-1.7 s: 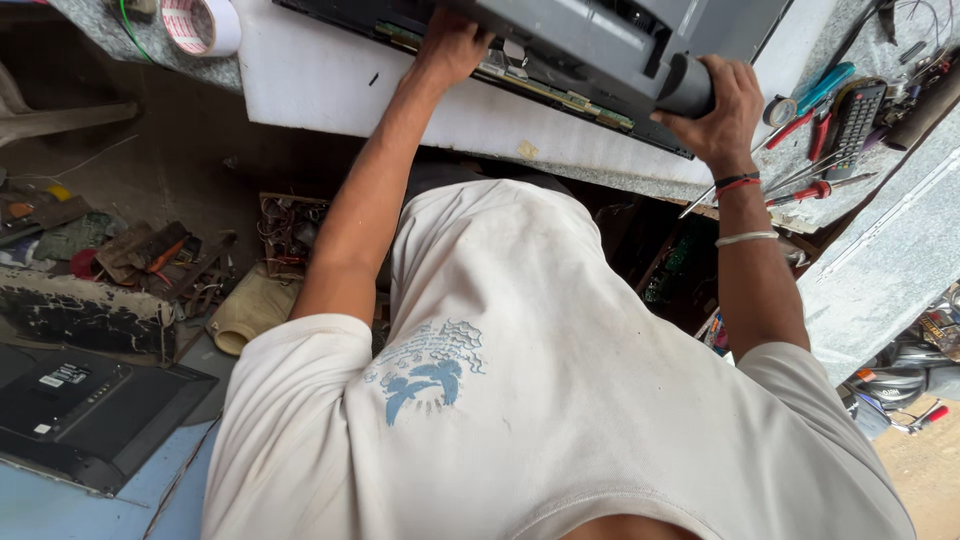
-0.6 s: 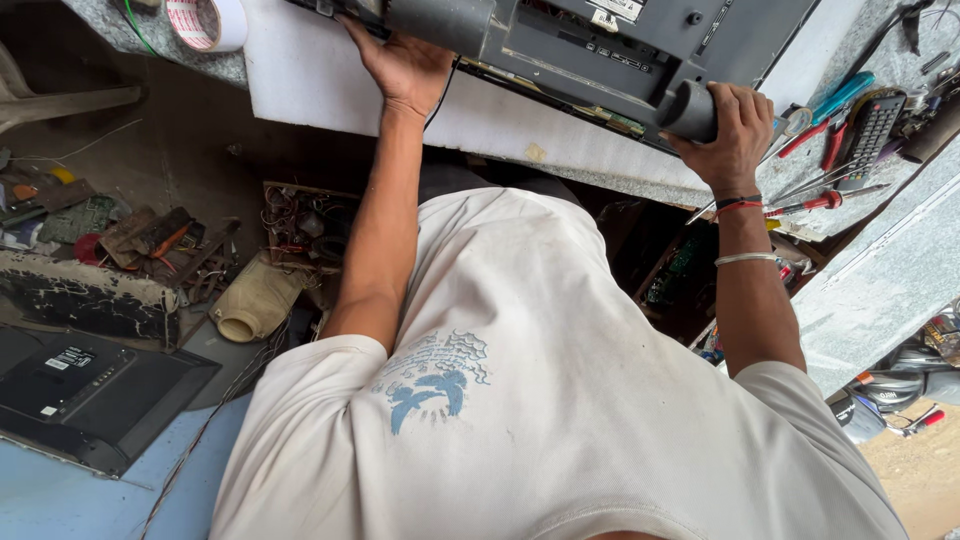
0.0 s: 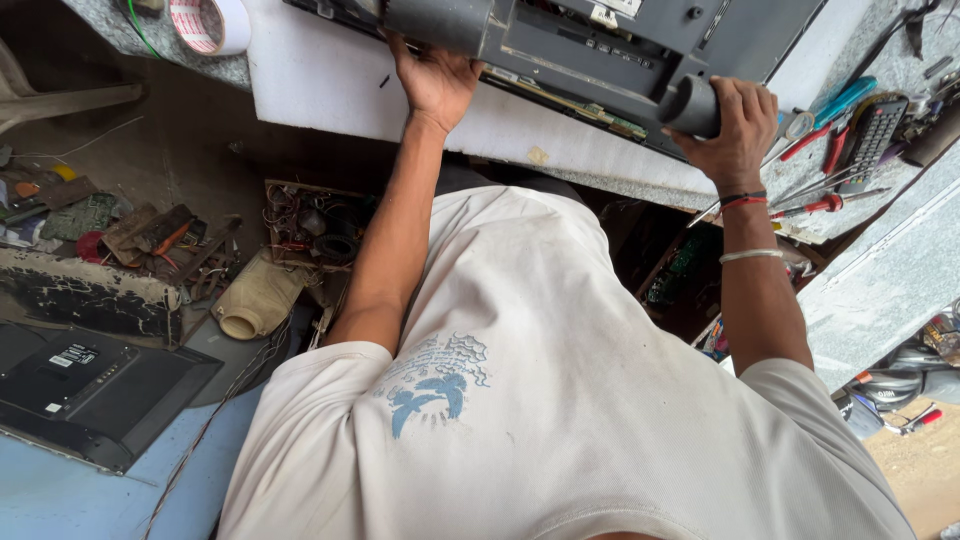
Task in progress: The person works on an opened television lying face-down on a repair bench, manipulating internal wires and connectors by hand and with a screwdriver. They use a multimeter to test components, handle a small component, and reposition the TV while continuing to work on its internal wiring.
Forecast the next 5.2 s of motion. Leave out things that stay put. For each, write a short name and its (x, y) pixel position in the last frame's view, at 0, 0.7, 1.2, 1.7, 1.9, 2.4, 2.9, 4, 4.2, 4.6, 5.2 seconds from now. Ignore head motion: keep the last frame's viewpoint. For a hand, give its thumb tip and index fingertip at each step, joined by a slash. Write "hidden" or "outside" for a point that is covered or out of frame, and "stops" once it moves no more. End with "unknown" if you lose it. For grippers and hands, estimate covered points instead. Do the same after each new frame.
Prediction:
dark grey plastic TV back cover: (582, 40) (574, 58) (597, 66) (609, 58) (608, 51) (539, 72) stops
black power cord with plug: (444, 100) (449, 91) (442, 93) (414, 103) (393, 123) (346, 93) (459, 123) (304, 113) (307, 121) (322, 102) (320, 104)
left hand: (381, 16)/outside (374, 23)/(430, 23) (422, 37)/(430, 37) (392, 151)/(382, 150) (365, 171)/(349, 184) (329, 110)/(344, 142) outside/(347, 15) (507, 163)/(513, 145) (500, 94)/(502, 80) (523, 102)/(538, 43) (518, 96)/(506, 28)
right hand: (674, 129)/(713, 87) (647, 147)/(687, 104) (651, 137)/(691, 95) (657, 123)/(695, 79) (659, 115)/(697, 69) (611, 106)/(641, 67) (561, 201)/(562, 213) (513, 190)/(516, 177) (511, 169)/(517, 161) (493, 203)/(498, 195) (503, 198)/(510, 196)

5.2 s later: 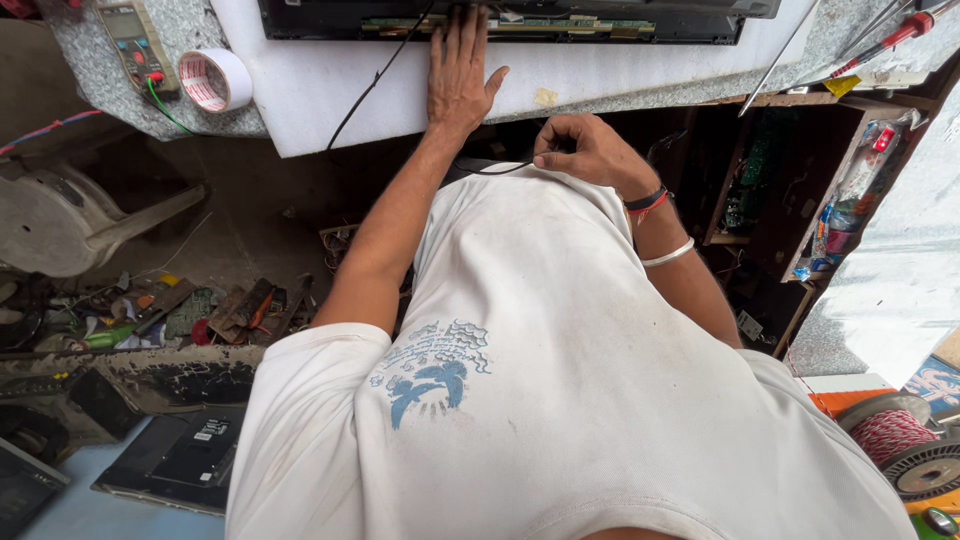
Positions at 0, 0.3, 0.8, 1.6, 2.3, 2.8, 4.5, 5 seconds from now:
dark grey plastic TV back cover: (518, 3) (518, 3) outside outside outside outside outside outside
black power cord with plug: (336, 135) (342, 126) (366, 106) (373, 94) (396, 89) (399, 94) (517, 70) (526, 72)
left hand: (521, 60)/outside (538, 105)/(540, 107) (452, 63)/(466, 61) outside outside outside outside unknown
right hand: (537, 163)/(543, 160) (535, 124)/(538, 116) (553, 15)/outside outside outside outside outside outside

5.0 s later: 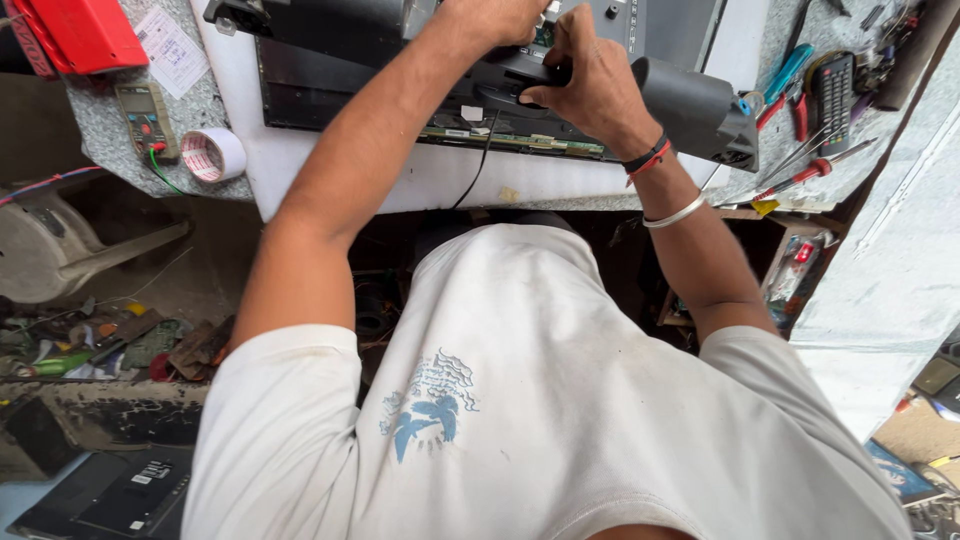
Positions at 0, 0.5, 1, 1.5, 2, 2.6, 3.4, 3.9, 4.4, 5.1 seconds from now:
dark grey plastic TV back cover: (525, 52) (515, 55) (556, 57) (534, 66) (518, 84) (507, 105) (496, 120) (479, 116) (473, 129) (455, 132)
black power cord with plug: (480, 181) (486, 187) (430, 156) (399, 140) (438, 155) (495, 164) (456, 172) stops
right hand: (525, 101)/(566, 40) (534, 104)/(569, 45) (554, 80)/(582, 45) (552, 103)/(582, 64) (544, 120)/(567, 75) (521, 158)/(523, 135) (519, 166)/(523, 141) (500, 157)/(498, 138) (502, 167)/(499, 149) (472, 135)/(486, 124)

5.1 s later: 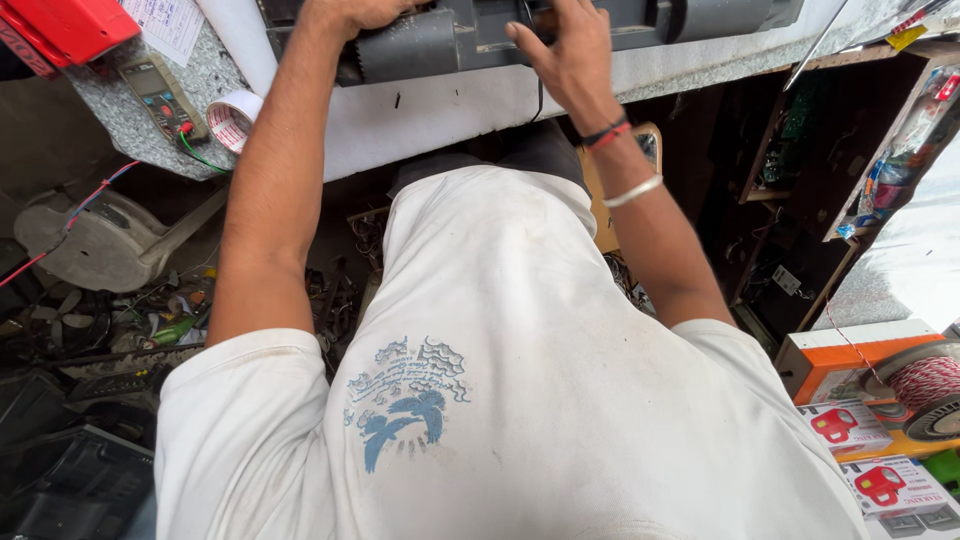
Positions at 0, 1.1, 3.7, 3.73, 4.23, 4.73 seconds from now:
left hand: outside/(435, 5) outside/(419, 4) outside/(406, 2) outside/(406, 2) outside/(404, 8) outside/(405, 13)
right hand: (522, 25)/(537, 5) outside/(524, 14) (557, 15)/(564, 14) (557, 15)/(564, 14) (554, 7)/(566, 23) (550, 11)/(559, 12)

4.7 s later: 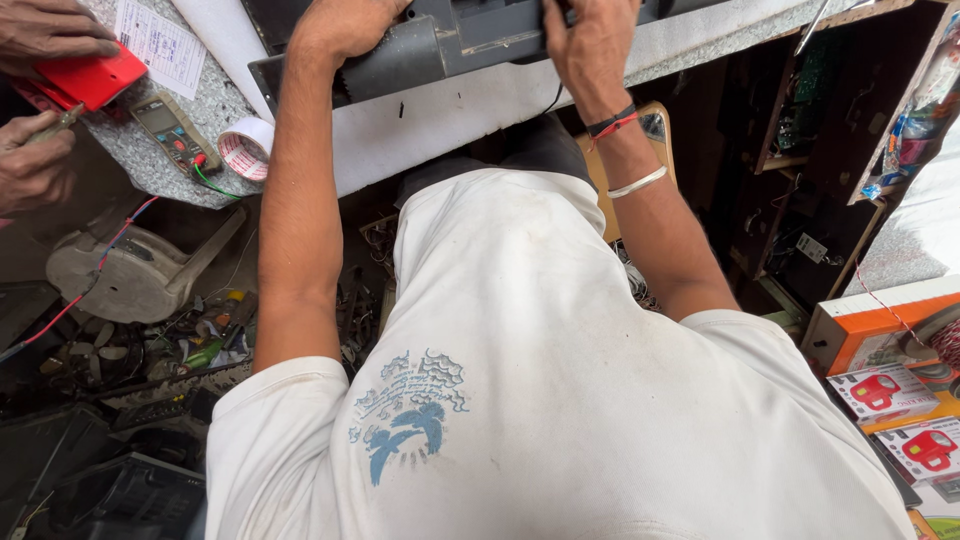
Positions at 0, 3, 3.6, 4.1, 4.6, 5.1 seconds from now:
dark grey plastic TV back cover: (502, 30) hidden hidden (474, 14) (489, 49) (486, 65)
black power cord with plug: (558, 93) (558, 93) (558, 93) (737, 71) (598, 195) (486, 213)

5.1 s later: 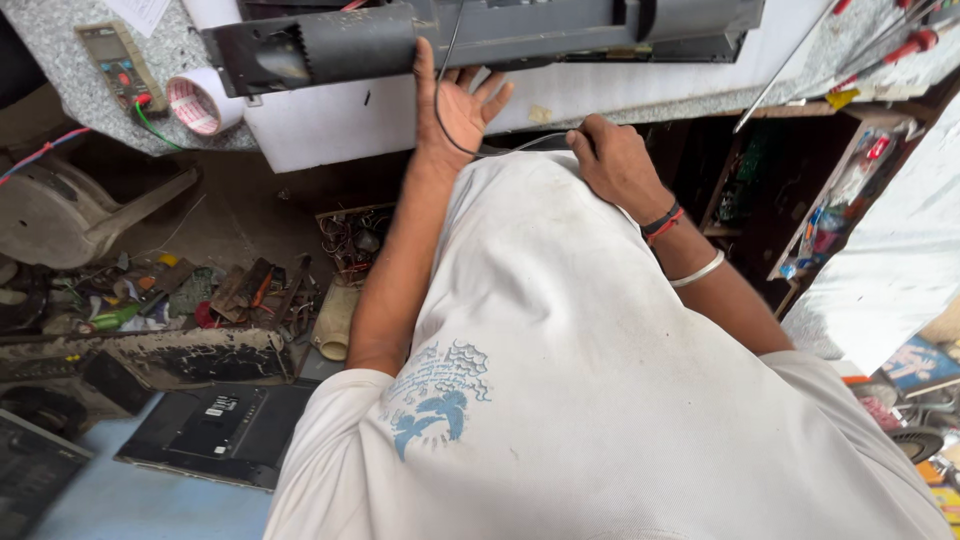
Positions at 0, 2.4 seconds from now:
dark grey plastic TV back cover: (495, 30) (515, 12)
black power cord with plug: (473, 152) (559, 113)
left hand: (433, 58)/(466, 45) (474, 40)/(490, 51)
right hand: (567, 133)/(580, 140) outside

